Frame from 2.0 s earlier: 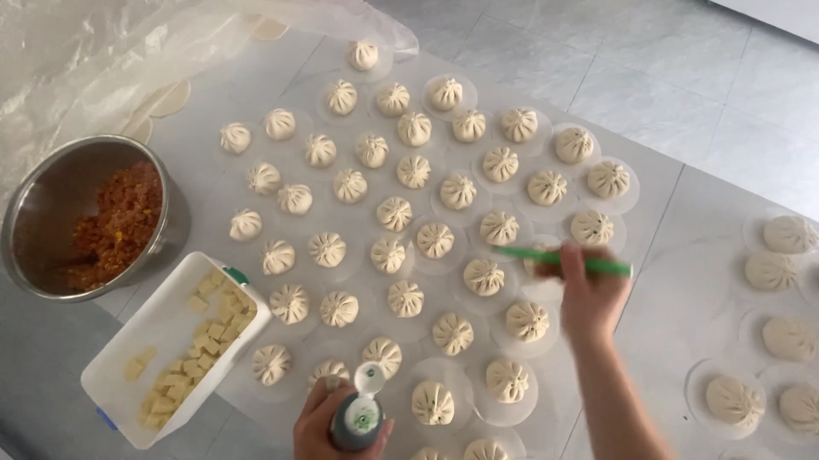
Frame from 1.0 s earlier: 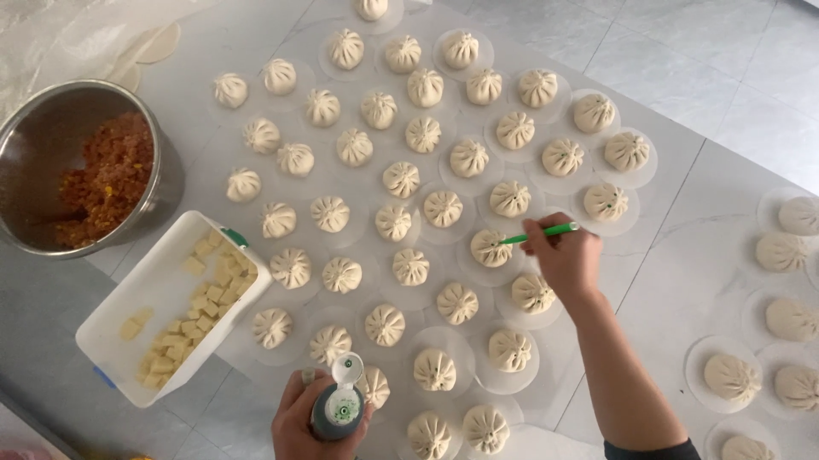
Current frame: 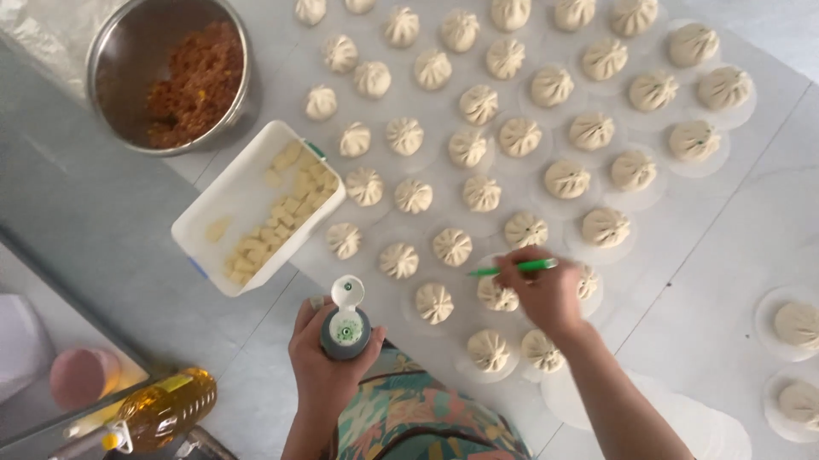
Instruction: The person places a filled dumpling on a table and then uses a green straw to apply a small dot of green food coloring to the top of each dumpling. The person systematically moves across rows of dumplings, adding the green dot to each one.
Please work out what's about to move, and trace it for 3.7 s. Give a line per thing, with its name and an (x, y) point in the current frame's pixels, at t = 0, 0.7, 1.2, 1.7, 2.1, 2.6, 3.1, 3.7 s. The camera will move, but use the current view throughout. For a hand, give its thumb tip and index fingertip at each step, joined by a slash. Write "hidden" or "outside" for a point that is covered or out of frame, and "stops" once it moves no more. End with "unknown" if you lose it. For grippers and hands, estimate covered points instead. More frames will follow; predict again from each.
green straw: (514, 268) (448, 287) (414, 258) (472, 246) (488, 253) (284, 355) (275, 282) (506, 224)
food coloring bottle with white flip cap: (346, 332) (262, 340) (213, 323) (212, 305) (247, 296) (259, 298) (135, 254) (260, 260)
left hand: (383, 333)/(358, 325) (303, 342)/(287, 332) (252, 329)/(226, 318) (251, 312)/(225, 305) (279, 308)/(258, 280) (278, 313)/(265, 277) (143, 250)/(151, 251) (281, 279)/(271, 248)
right hand: (503, 259)/(504, 265) (435, 281)/(439, 287) (409, 250)/(415, 254) (464, 234)/(469, 244) (486, 236)/(484, 248) (263, 349)/(288, 346) (285, 269)/(279, 276) (510, 210)/(505, 220)

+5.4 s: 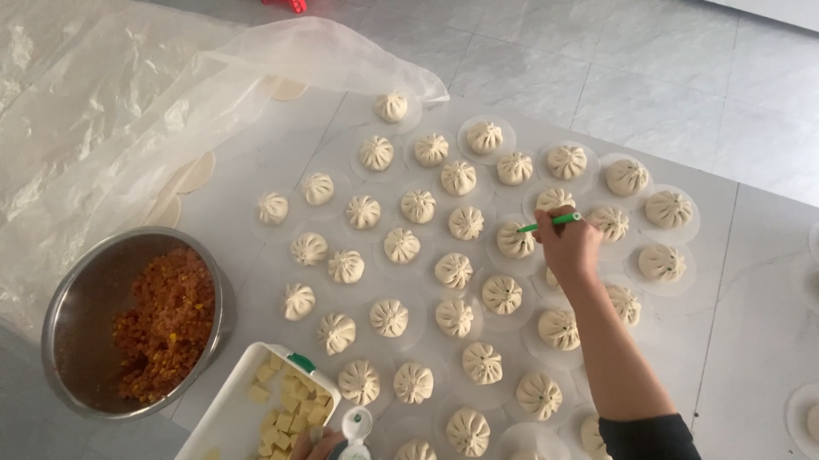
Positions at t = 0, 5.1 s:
green straw: (549, 222) (471, 151)
right hand: (543, 213)/(542, 225) (457, 154)/(467, 157)

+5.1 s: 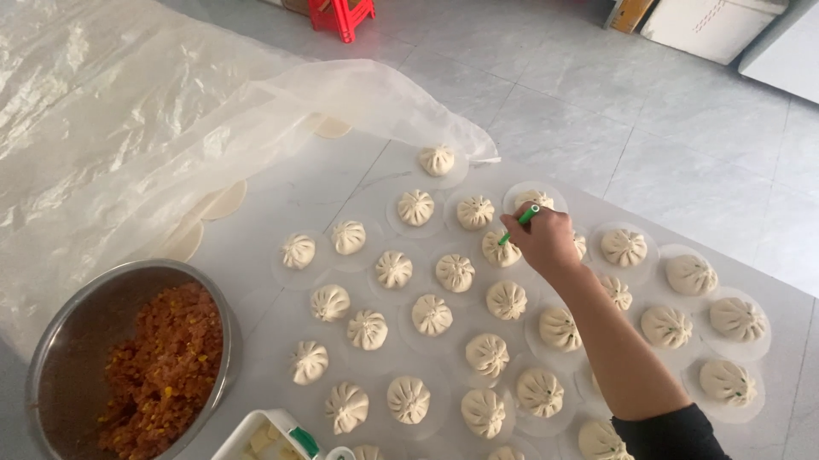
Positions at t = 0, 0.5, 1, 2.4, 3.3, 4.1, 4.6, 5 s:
green straw: (520, 224) (537, 271) (572, 304) outside (519, 395) (534, 436) outside outside
right hand: (504, 225)/(515, 229) (517, 270)/(528, 274) (560, 292)/(560, 303) outside (515, 385)/(513, 390) (526, 424)/(527, 428) outside outside

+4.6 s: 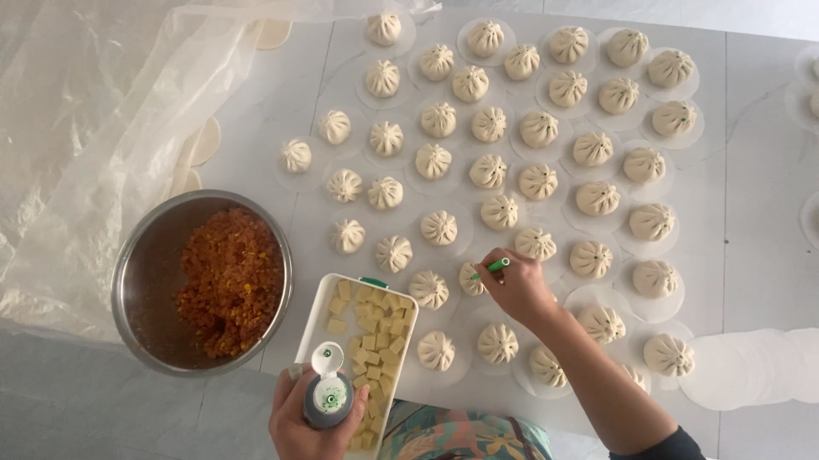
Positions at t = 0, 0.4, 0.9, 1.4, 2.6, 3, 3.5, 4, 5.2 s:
green straw: (490, 270) (506, 287) (474, 338) (464, 291) (463, 199) (474, 208) (400, 175) (389, 158) (410, 328)
food coloring bottle with white flip cap: (328, 399) (307, 424) (300, 438) (287, 448) (266, 457) (285, 437) (301, 434) (308, 419) (273, 396)
left hand: (366, 392)/(342, 389) (346, 413)/(322, 402) (339, 430)/(310, 431) (326, 438)/(296, 445) (307, 438)/(273, 440) (324, 424)/(291, 426) (331, 417)/(287, 411) (331, 415)/(298, 394) (288, 406)/(284, 384)
right hand: (482, 265)/(486, 270) (490, 287)/(493, 288) (461, 338)/(467, 341) (457, 288)/(460, 291) (451, 197)/(454, 205) (463, 204)/(467, 210) (391, 172)/(397, 179) (378, 154)/(388, 162) (414, 314)/(416, 321)

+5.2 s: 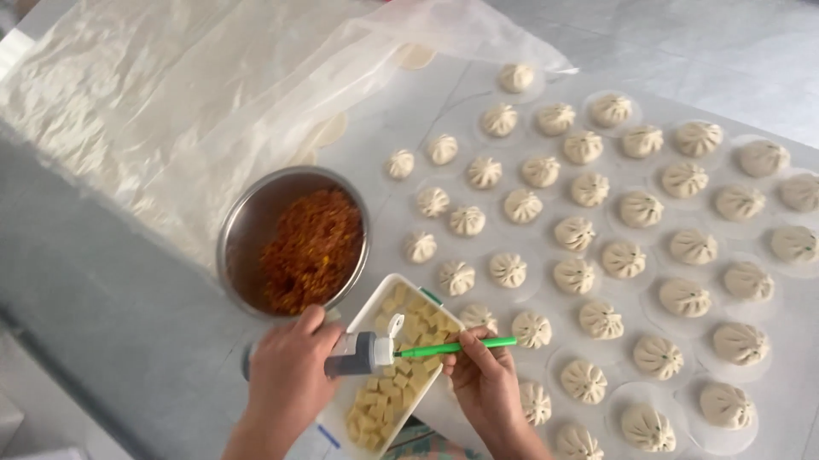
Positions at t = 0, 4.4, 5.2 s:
green straw: (457, 346) (461, 123) (499, 148)
food coloring bottle with white flip cap: (320, 356) hidden (356, 333)
right hand: (465, 336)/(464, 342) (449, 123)/(454, 124) (489, 145)/(495, 148)

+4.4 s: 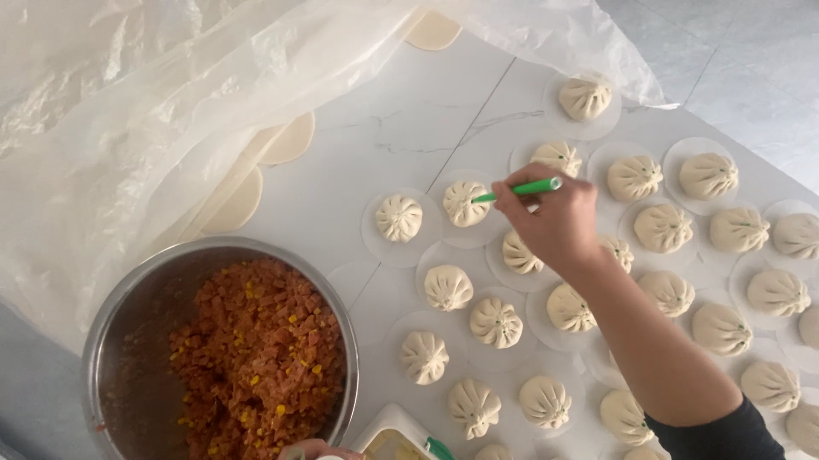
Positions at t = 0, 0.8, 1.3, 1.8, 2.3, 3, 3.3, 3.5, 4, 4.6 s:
green straw: (517, 190) (574, 245) (516, 290) (462, 291) (433, 205) (441, 366) (464, 359) (556, 385) outside outside
right hand: (497, 185)/(505, 188) (559, 236)/(566, 241) (502, 284)/(505, 288) (449, 288)/(457, 290) (415, 199)/(423, 206) (427, 367)/(431, 370) (452, 358)/(456, 360) (555, 380)/(542, 377) outside unknown

